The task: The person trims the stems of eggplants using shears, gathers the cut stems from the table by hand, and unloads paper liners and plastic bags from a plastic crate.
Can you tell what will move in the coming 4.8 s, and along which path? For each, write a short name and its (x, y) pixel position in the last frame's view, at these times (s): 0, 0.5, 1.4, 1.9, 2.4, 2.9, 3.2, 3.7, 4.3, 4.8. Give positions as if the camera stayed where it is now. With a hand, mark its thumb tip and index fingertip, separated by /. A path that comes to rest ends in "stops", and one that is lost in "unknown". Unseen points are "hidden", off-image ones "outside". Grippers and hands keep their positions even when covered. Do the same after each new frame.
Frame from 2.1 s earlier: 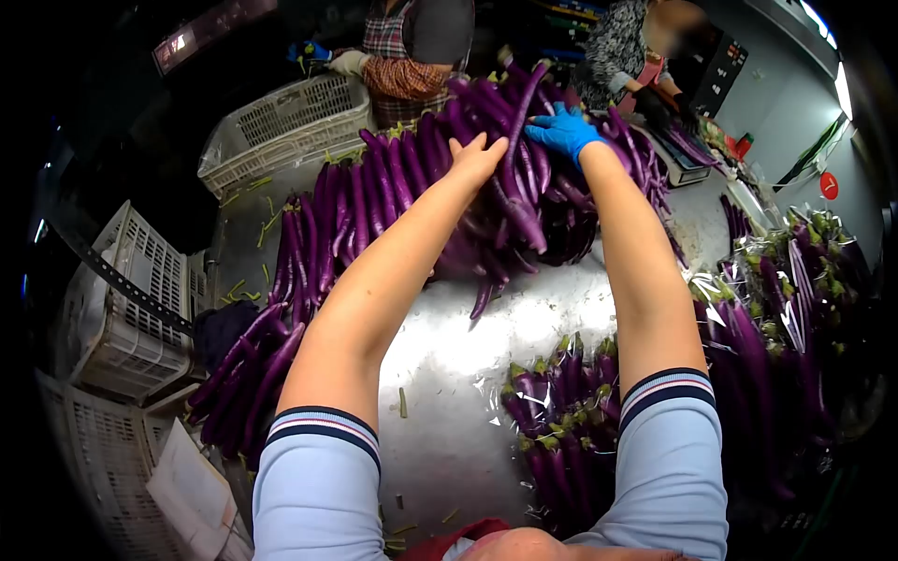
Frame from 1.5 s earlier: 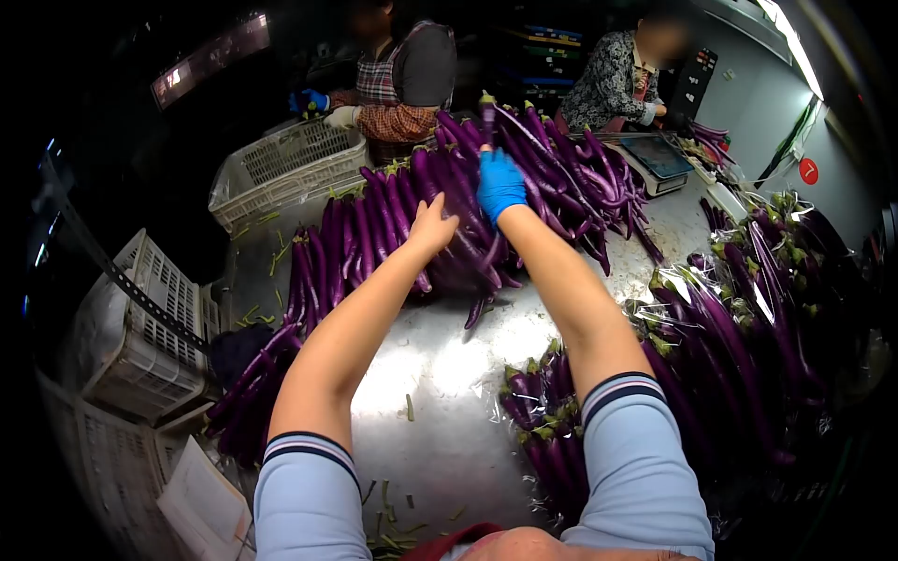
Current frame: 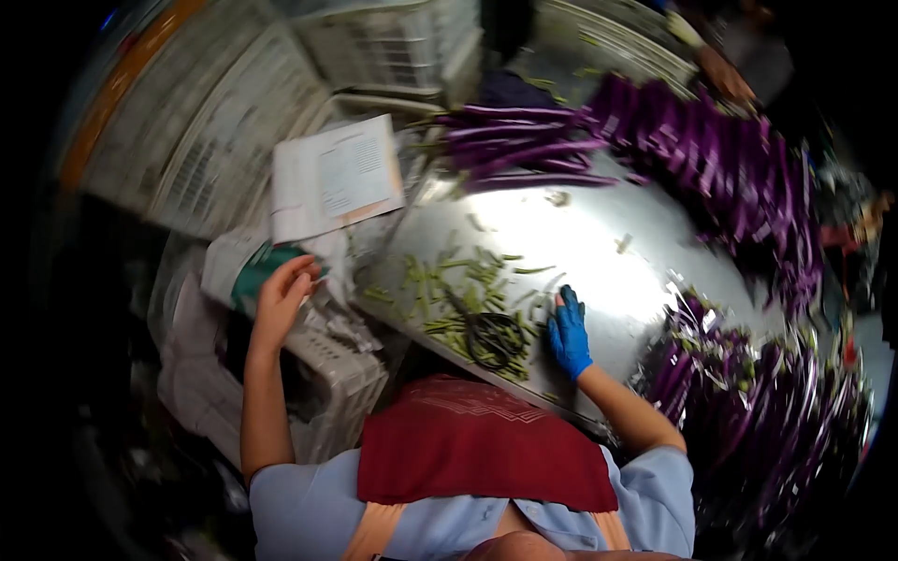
black shears: (487, 334) (496, 331) (407, 228) (474, 251) stops
bunch of purple eggplants: hidden (246, 368) (246, 368) (246, 368) (246, 365) (224, 369) (238, 363) (243, 360) (234, 367) (212, 367)
left hand: (306, 271)/(312, 256) (216, 369)/(221, 365) (259, 397)/(255, 401) (289, 411)/(290, 420) (294, 403)/(295, 410) (276, 391)/(279, 395) (254, 385)/(255, 389) (243, 370)/(255, 377) (239, 368)/(255, 366) (230, 375)/(242, 367)
right hand: (552, 320)/(559, 295) (466, 340)/(462, 317) (306, 286)/(285, 274) (281, 388)/(283, 384) (284, 381)/(283, 377) (248, 394)/(258, 382) (269, 381)/(273, 365) (265, 349)/(270, 330) (246, 354)/(262, 354) (224, 366)/(239, 355)

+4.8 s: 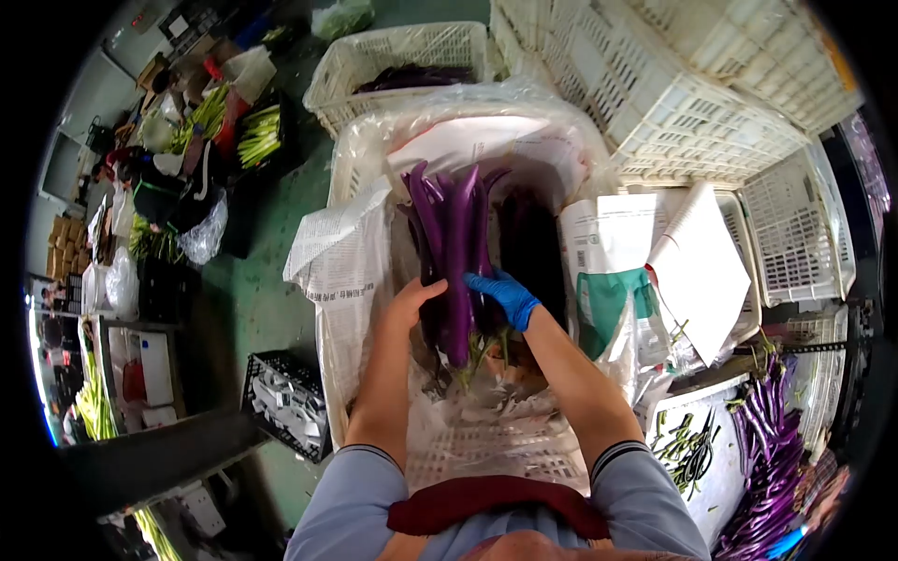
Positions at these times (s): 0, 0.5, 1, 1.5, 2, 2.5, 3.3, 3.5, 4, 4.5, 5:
black shears: (697, 450) (697, 450) (701, 468) (703, 486) (705, 504) (649, 539) (666, 445) (660, 440) (678, 414) hidden hidden
bunch of purple eggplants: (453, 259) (804, 264) (734, 467) (704, 438) (703, 451) stops
bunch of purple eggplants: (530, 245) (530, 245) (530, 245) (530, 245) (530, 245) (530, 245) (530, 245) (530, 245) (530, 245) (530, 245) (516, 263)
white newspaper liner: (344, 266) (344, 266) (344, 266) (344, 266) (344, 266) (561, 326) (601, 349) (605, 292) (431, 228) (458, 392) (474, 411)
left hand: (447, 280)/(451, 273) (702, 463)/(733, 349) (733, 487)/(729, 476) (718, 438)/(706, 426) (712, 447)/(706, 431) (647, 425)/(678, 389) (635, 431)/(609, 433) (658, 424)/(632, 422) (463, 340)/(459, 333) (496, 454)/(484, 453) (453, 283)/(428, 280)
right hand: (466, 276)/(472, 268) (749, 502)/(772, 380) (730, 497)/(724, 480) (683, 475)/(698, 463) (714, 513)/(719, 507) (641, 552)/(645, 554) (681, 454)/(683, 450) (676, 450)/(678, 446) (691, 430)/(694, 422) (476, 354)/(482, 343) (470, 331)/(473, 332)

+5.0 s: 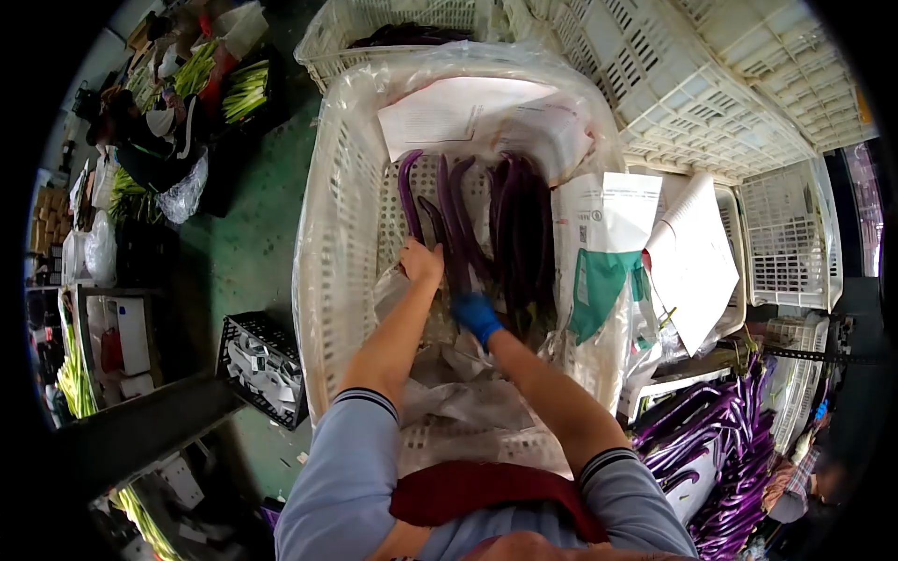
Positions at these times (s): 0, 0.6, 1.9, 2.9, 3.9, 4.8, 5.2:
bunch of purple eggplants: (505, 231) (488, 229) (504, 242) (495, 241) (483, 199) (770, 475) (733, 526)
left hand: (439, 248)/(413, 243) (449, 247)/(443, 247) (476, 245)/(489, 257) (474, 251)/(487, 259) (447, 233)/(441, 219) (680, 496)/(692, 425) (719, 501)/(713, 487)
right hand: (454, 299)/(457, 301) (456, 246)/(461, 247) (518, 226)/(529, 230) (522, 230)/(513, 246) (511, 229)/(508, 203) (721, 540)/(768, 449) (714, 517)/(717, 492)

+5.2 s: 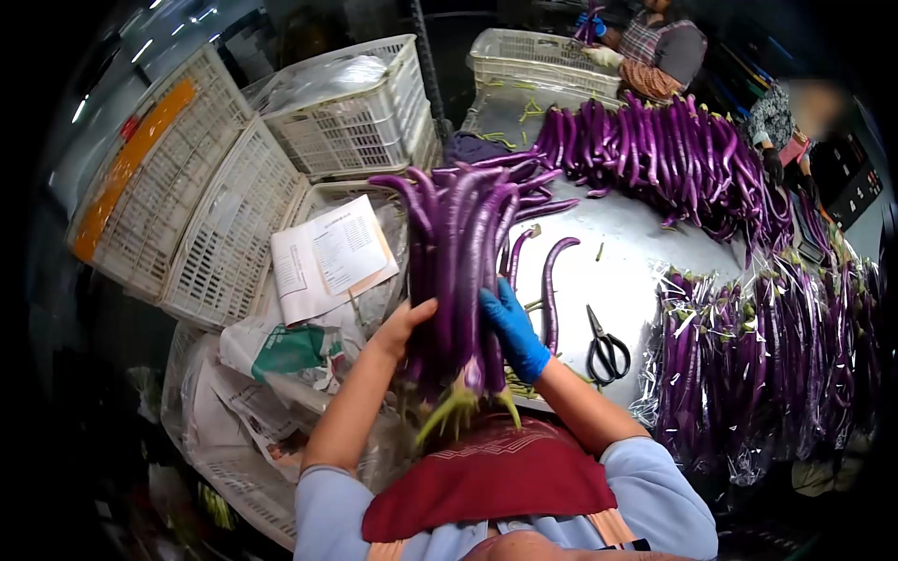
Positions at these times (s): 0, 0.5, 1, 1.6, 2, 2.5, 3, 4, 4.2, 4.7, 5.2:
bunch of purple eggplants: (459, 280) (509, 288) (509, 284) (503, 289) stops
hook-shaped purple eggplant: hidden hidden (478, 243) (478, 251) (463, 240) (485, 232) (441, 211) (182, 372) (206, 335) (237, 329) (233, 352)
purple eggplant with a pale tip: hidden hidden hidden (528, 282) (521, 221) (510, 202) (461, 201) (179, 352) (212, 312) (277, 276) (291, 255)
left hand: (435, 302)/(449, 293) (493, 282)/(486, 277) (471, 261)/(480, 258) (478, 259)/(485, 254) (461, 263)/(472, 252) (497, 255)/(509, 250) (465, 255)/(471, 234) (198, 364)/(202, 357) (243, 338)/(246, 324) (281, 336)/(270, 316) (231, 365)/(266, 368)
right hand: (480, 294)/(482, 271) (541, 289)/(549, 281) (550, 307)/(557, 293) (526, 230)/(536, 218) (513, 172)/(512, 167) (524, 151)/(509, 138) (473, 230)/(462, 220) (435, 278)/(427, 273) (319, 338)/(303, 310) (335, 353)/(325, 334) (341, 348)/(333, 328)

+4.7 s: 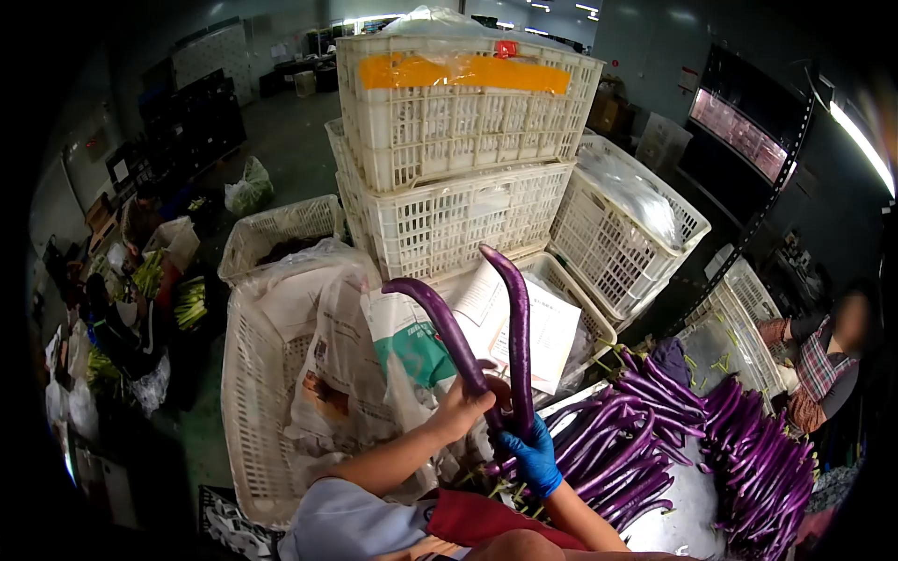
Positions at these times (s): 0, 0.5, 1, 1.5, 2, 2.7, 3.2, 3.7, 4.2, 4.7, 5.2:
hook-shaped purple eggplant: (457, 344) (437, 357) (510, 356) (586, 380) (599, 404) (570, 386) (300, 263) hidden hidden hidden hidden
purple eggplant with a pale tip: (521, 337) (558, 346) (603, 373) (679, 437) (674, 455) (584, 394) (310, 258) hidden hidden hidden hidden
long dark purple eggplant: hidden hidden hidden hidden hidden hidden hidden hidden (638, 501) (635, 492) (634, 472)
left hand: (496, 399)/(496, 369) (422, 363)/(452, 401) (510, 352)/(526, 336) (568, 394)/(568, 378) (598, 418)/(590, 418) (577, 452)/(560, 401) (289, 231)/(298, 235) (500, 296)/(509, 294) (613, 469)/(618, 459) (619, 471)/(615, 462) (626, 473)/(625, 461)
right hand: (501, 439)/(507, 415) (520, 448)/(527, 427) (554, 461)/(565, 443) (604, 495)/(620, 483) (605, 506)/(619, 495) (536, 487)/(553, 459) (525, 446)/(522, 435) (574, 488)/(569, 476) (627, 547)/(629, 540) (641, 497)/(646, 488) (650, 461)/(651, 456)

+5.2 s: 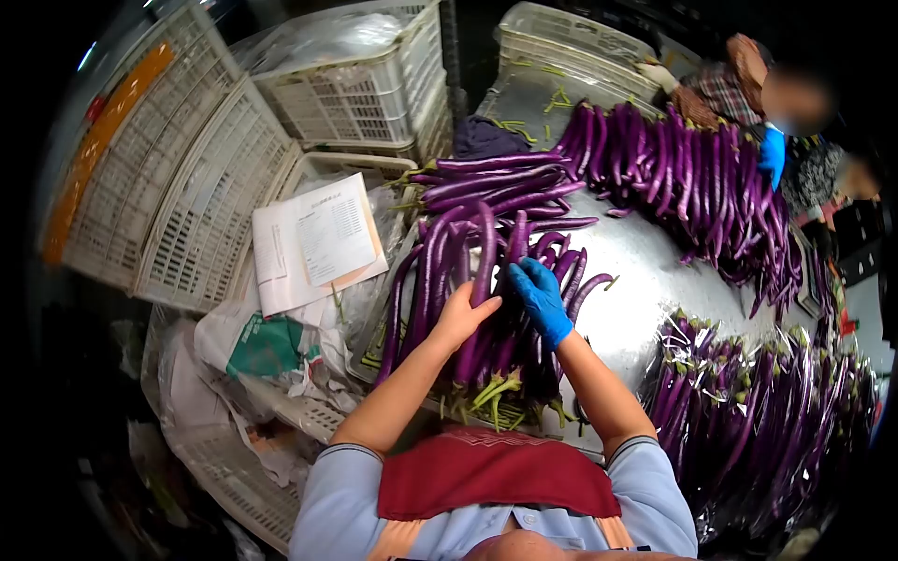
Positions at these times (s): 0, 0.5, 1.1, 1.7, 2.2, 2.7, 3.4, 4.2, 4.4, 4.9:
long dark purple eggplant: (514, 288) (576, 282) (567, 304) (203, 385) hidden hidden hidden hidden hidden hidden
long glossy purple eggplant: (483, 280) (479, 300) (482, 280) (482, 280) (482, 280) (482, 280) (482, 280) (482, 280) hidden hidden
thick eggplant with a long green stem: hidden hidden hidden hidden hidden (525, 313) (530, 299) (574, 289) (535, 265) (432, 255)
left hand: (497, 300)/(490, 286) (471, 299)/(477, 292) (507, 337)/(510, 327) (203, 400)/(211, 387) (178, 292)/(184, 282) (513, 317)/(508, 293) (542, 321)/(531, 292) (548, 332)/(551, 319) (502, 318)/(523, 307) (462, 317)/(451, 284)
right hand: (509, 271)/(513, 260) (621, 216)/(591, 219) (551, 292)/(548, 292) (463, 312)/(456, 306) (490, 324)/(486, 322) (582, 372)/(583, 364) (552, 335)/(560, 332) (600, 300)/(589, 301) (564, 310)/(547, 301) (499, 324)/(472, 327)

